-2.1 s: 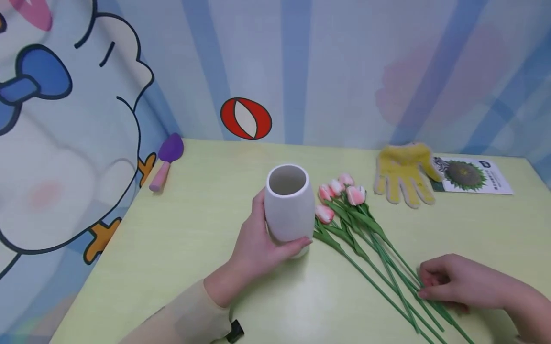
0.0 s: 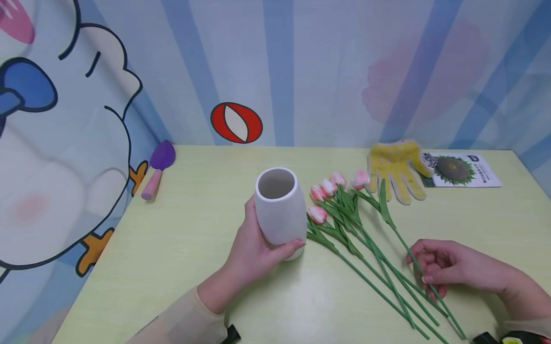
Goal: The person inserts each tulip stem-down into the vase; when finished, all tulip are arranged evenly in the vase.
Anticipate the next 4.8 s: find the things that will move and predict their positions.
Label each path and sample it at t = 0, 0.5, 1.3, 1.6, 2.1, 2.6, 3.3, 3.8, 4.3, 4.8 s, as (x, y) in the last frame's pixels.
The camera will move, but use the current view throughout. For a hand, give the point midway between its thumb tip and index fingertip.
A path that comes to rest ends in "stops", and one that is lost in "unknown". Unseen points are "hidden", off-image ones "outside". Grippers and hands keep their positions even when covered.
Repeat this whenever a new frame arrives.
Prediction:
pink tulip with open petal: (394, 227) (393, 227) (396, 209) (401, 204) (400, 181) (386, 171) (380, 143) (380, 122) (378, 115) (394, 105)
right hand: (405, 262) (401, 260) (396, 248) (396, 247) (386, 230) (373, 223) (358, 207) (351, 194) (343, 189) (344, 183)

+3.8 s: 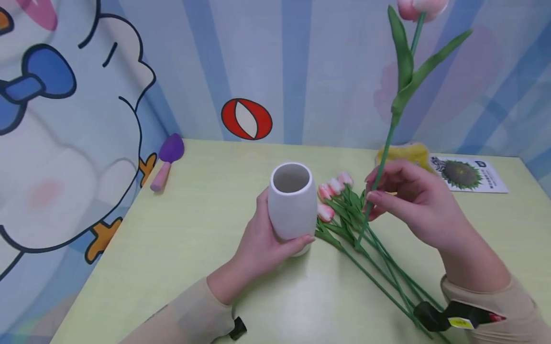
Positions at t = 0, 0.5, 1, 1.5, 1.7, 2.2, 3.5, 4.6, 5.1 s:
pink tulip with open petal: (394, 122) (394, 115) (412, 105) (432, 79) (450, 77) (506, 90) (390, 90) (368, 115) (372, 121)
right hand: (363, 192) (356, 186) (359, 180) (357, 159) (363, 158) (372, 157) (320, 140) (314, 156) (323, 147)

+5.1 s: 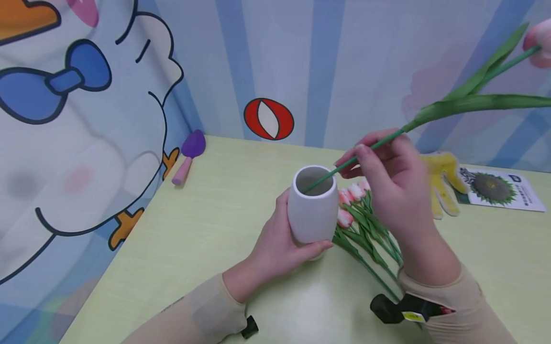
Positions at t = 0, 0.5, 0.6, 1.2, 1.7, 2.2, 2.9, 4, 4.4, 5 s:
pink tulip with open petal: (406, 128) (412, 125) (412, 125) (410, 134) (371, 149) (361, 155) (354, 158) (340, 164) (338, 166) (335, 175)
right hand: (351, 152) (368, 146) (368, 147) (377, 146) (351, 158) (344, 157) (347, 156) (339, 161) (339, 163) (336, 168)

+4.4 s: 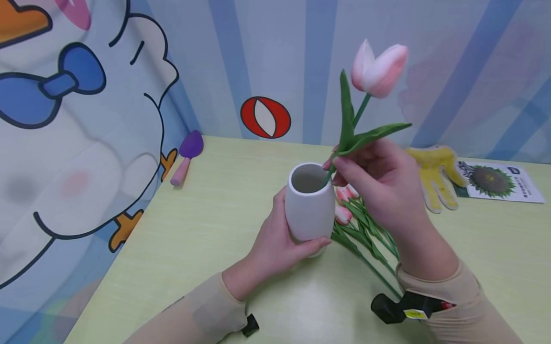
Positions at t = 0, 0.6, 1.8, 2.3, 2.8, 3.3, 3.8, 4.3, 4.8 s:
pink tulip with open petal: (335, 162) (332, 172) (324, 176) (318, 178) (314, 180) (314, 182) (302, 184) stops
right hand: (334, 159) (332, 165) (326, 166) (319, 167) (314, 168) (321, 155) (329, 161) (352, 182) (359, 197)

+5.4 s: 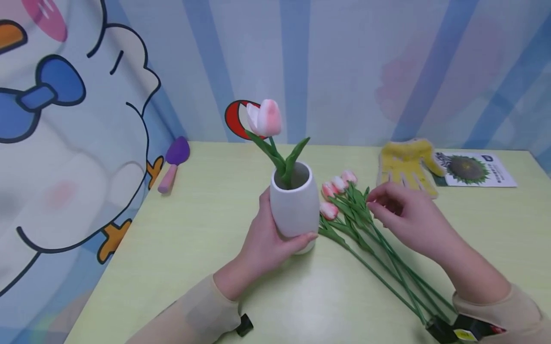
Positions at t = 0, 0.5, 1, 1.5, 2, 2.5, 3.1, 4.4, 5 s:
pink tulip with closed bloom: (367, 231) (367, 231) (367, 231) (367, 231) (371, 227) (374, 215) (376, 206) (378, 187) (358, 172)
right hand: (360, 204) (367, 217) (370, 230) (371, 238) (372, 238) (374, 234) (373, 226) (372, 214) (353, 202)

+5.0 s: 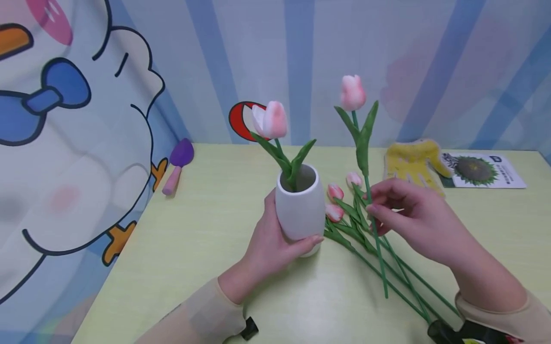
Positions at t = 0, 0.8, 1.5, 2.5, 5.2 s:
pink tulip with closed bloom: (366, 174) (371, 159) (359, 150) (364, 147) hidden
right hand: (360, 204) (361, 191) (349, 185) (349, 183) unknown

